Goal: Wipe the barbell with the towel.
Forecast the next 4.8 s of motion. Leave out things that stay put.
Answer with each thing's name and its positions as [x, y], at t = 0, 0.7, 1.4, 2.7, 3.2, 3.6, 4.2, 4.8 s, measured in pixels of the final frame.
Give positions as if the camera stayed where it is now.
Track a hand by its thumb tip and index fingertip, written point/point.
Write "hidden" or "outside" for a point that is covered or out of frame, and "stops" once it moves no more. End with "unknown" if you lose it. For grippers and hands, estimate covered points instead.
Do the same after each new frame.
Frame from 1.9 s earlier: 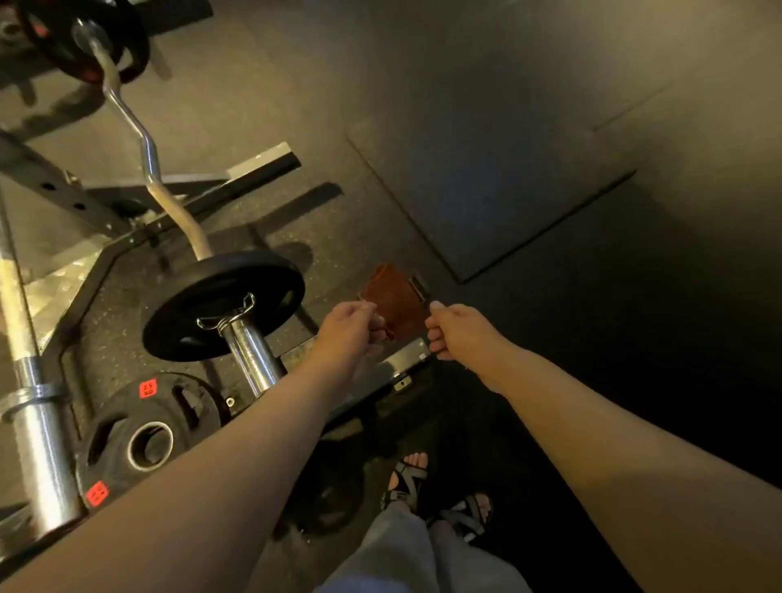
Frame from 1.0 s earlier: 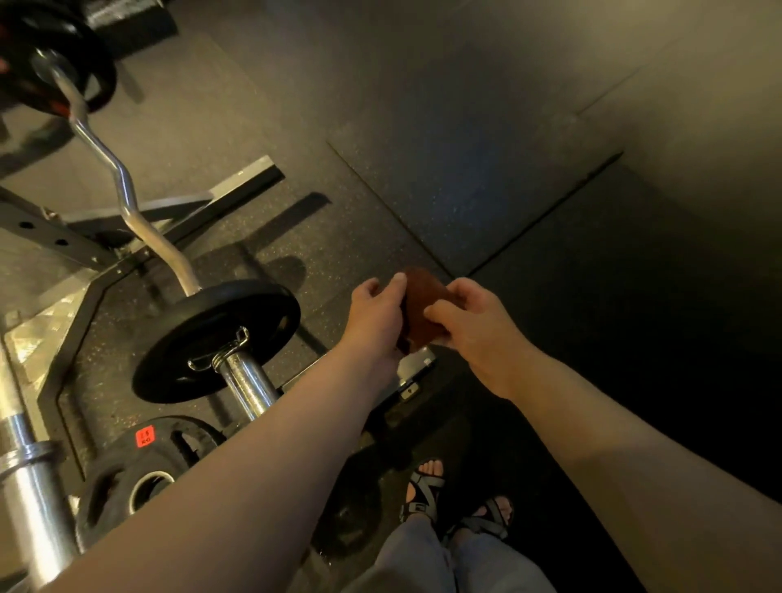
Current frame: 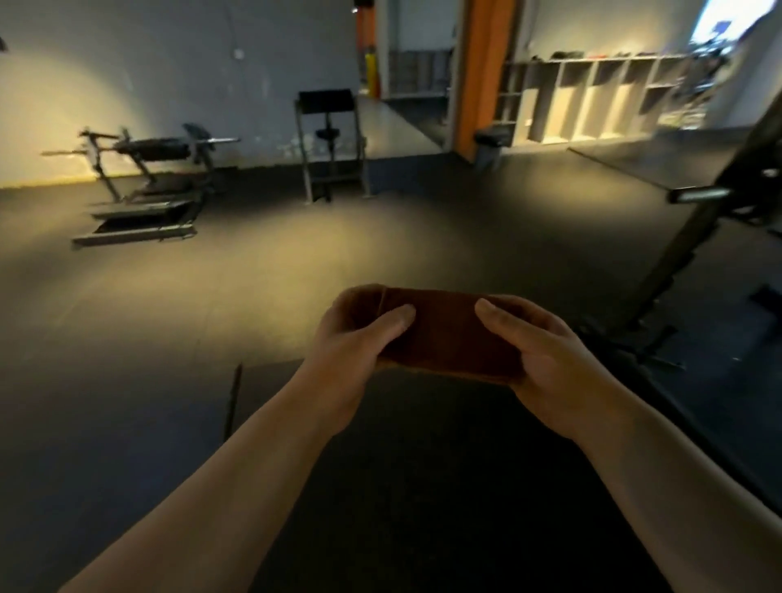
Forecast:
reddish-brown towel: [446, 334] outside outside [736, 185] [698, 191] [701, 184] [697, 186] [698, 191]
left hand: [412, 317]/[395, 293] outside outside [708, 185]/[708, 177] [694, 193]/[693, 185] stops
right hand: [478, 308]/[465, 303] outside outside [739, 178]/[738, 174] [699, 204]/[707, 182] [708, 186]/[701, 181] [710, 179]/[698, 179] [703, 197]/[698, 185]

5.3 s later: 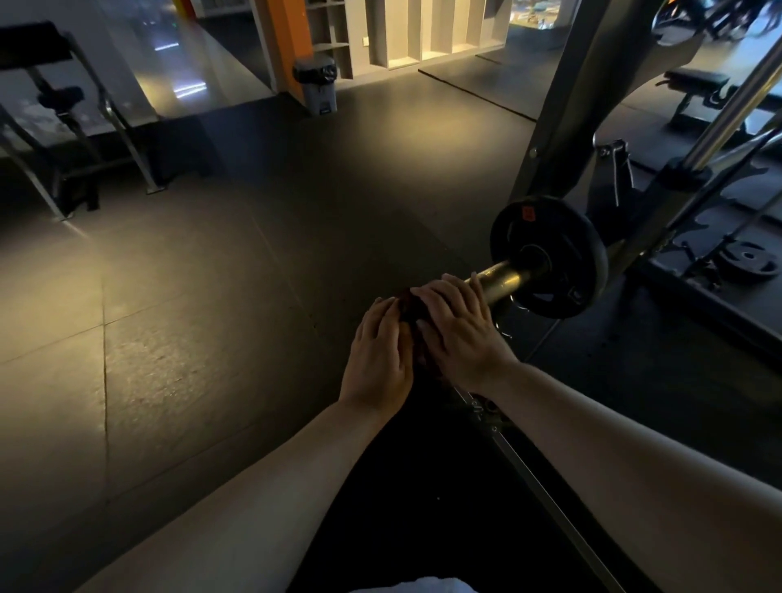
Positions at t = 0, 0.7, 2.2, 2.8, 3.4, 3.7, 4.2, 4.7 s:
reddish-brown towel: [413, 313] [409, 317] [427, 316] [450, 295] [444, 295] [458, 284] [485, 269] [491, 270]
left hand: [405, 328]/[396, 302] [405, 332]/[394, 303] [426, 322]/[410, 288] [417, 324]/[408, 295] [426, 318]/[417, 290] [427, 325]/[419, 295] [434, 321]/[430, 285] [434, 325]/[430, 293]
right hand: [422, 324]/[419, 288] [418, 350]/[413, 301] [424, 325]/[429, 274] [453, 306]/[454, 269] [445, 311]/[451, 273] [462, 292]/[468, 264] [495, 279]/[494, 252] [497, 283]/[497, 255]

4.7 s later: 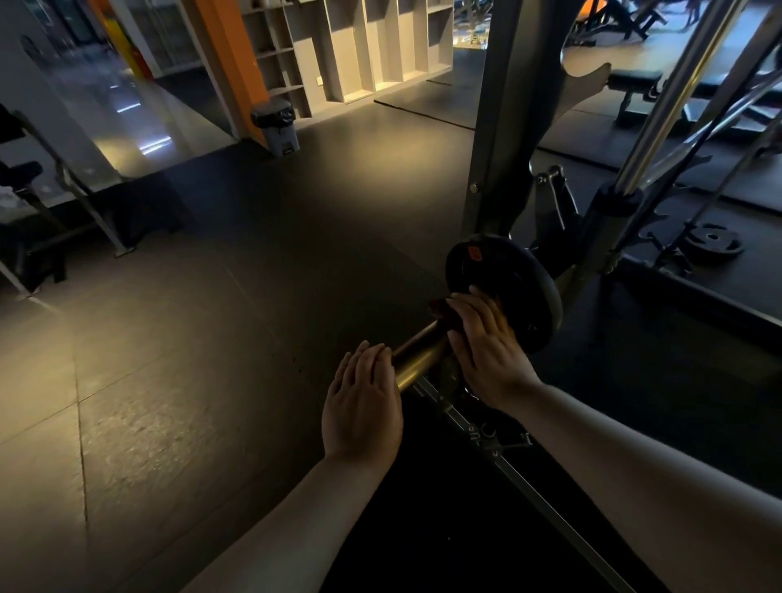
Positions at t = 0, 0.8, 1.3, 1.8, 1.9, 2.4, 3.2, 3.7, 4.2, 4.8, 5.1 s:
reddish-brown towel: [446, 317] [446, 315] [440, 320] [409, 342] [397, 358] [415, 341] [436, 343] [410, 364] [381, 389] [400, 363] [383, 377]
left hand: [393, 387]/[386, 350] [392, 389]/[383, 350] [396, 387]/[385, 344] [385, 378]/[379, 341] [384, 382]/[378, 346] [388, 370]/[382, 339] [414, 359]/[428, 334] [380, 377]/[407, 361] [373, 374]/[399, 355] stops
right hand: [452, 330]/[450, 299] [450, 302]/[441, 297] [443, 325]/[436, 299] [412, 349]/[410, 319] [406, 384]/[395, 336] [424, 358]/[421, 318] [420, 376]/[449, 332] [394, 393]/[428, 356] [363, 407]/[399, 374] [392, 387]/[422, 354] [371, 401]/[400, 364]

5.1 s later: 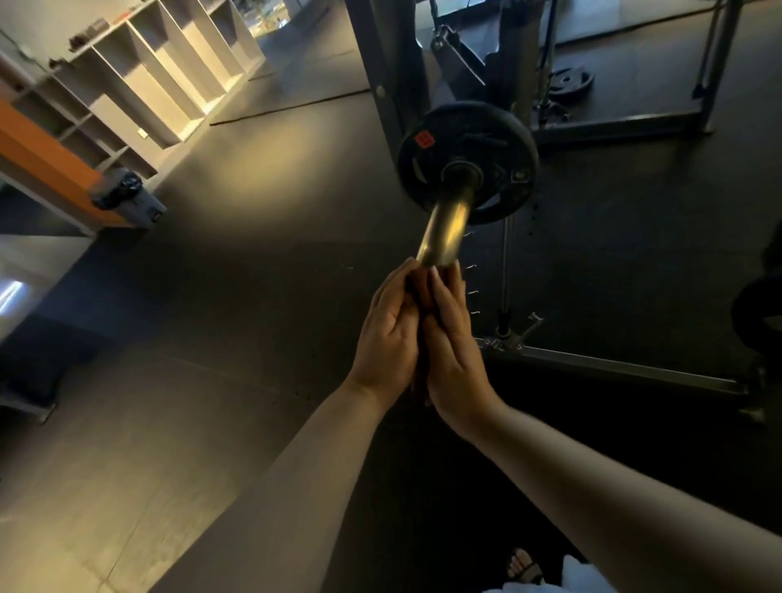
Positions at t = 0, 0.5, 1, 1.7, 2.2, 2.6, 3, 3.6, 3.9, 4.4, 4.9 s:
reddish-brown towel: [423, 291] [426, 275] [435, 251] [428, 217] [409, 293] [401, 301] [375, 375] outside hidden hidden hidden
left hand: [410, 299]/[420, 265] [404, 295]/[415, 266] [415, 287]/[421, 262] [418, 269]/[417, 244] [407, 296]/[408, 278] [399, 328]/[400, 306] [399, 392]/[389, 361] outside unknown
right hand: [427, 318]/[429, 270] [431, 295]/[436, 249] [440, 267]/[445, 220] [438, 225]/[420, 209] [414, 278]/[389, 272] [408, 292]/[386, 282] [381, 364]/[360, 352] outside unknown

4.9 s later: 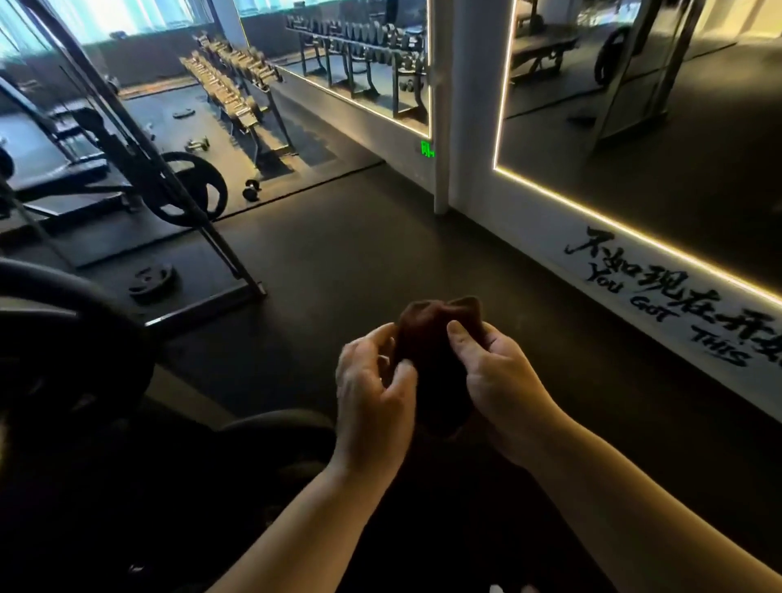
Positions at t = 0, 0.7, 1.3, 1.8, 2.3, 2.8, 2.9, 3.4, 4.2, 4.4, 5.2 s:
reddish-brown towel: [436, 361] [375, 185] [264, 171] [210, 146] [130, 175] [40, 215] [23, 222] outside outside outside outside
left hand: [406, 360]/[399, 329] [390, 187]/[375, 175] [247, 159]/[226, 145] [184, 124]/[171, 122] [79, 157]/[89, 165] outside outside outside outside outside outside
right hand: [457, 322]/[439, 324] [378, 174]/[373, 197] [244, 147]/[244, 155] [183, 121]/[189, 135] [104, 164]/[107, 174] [27, 206]/[15, 197] [5, 211]/outside outside outside outside outside

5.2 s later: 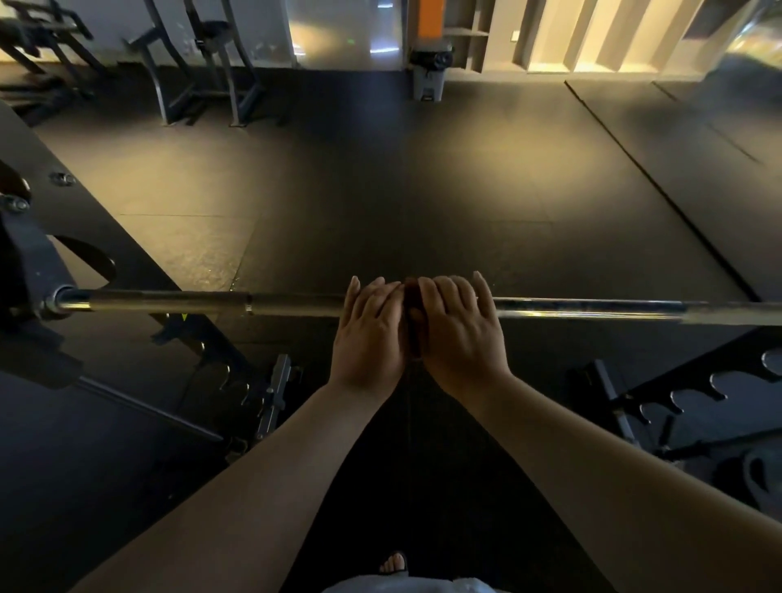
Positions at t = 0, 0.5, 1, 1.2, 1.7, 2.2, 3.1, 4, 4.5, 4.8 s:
reddish-brown towel: [413, 312] [419, 315] [436, 313] [426, 317] [432, 313] [439, 318] [445, 318] [454, 316] [473, 314] [471, 314]
left hand: [407, 324]/[398, 288] [410, 315]/[399, 289] [412, 321]/[402, 286] [417, 321]/[407, 285] [410, 319]/[406, 287] [415, 326]/[406, 288] [438, 321]/[420, 284] [433, 323]/[426, 287] [437, 324]/[430, 289] [443, 324]/[432, 288]
right hand: [413, 332]/[426, 289] [422, 337]/[430, 286] [436, 327]/[446, 289] [418, 331]/[437, 279] [435, 333]/[442, 289] [441, 325]/[443, 280] [433, 333]/[447, 286] [450, 310]/[460, 291] [472, 324]/[481, 293] [470, 334]/[479, 293]

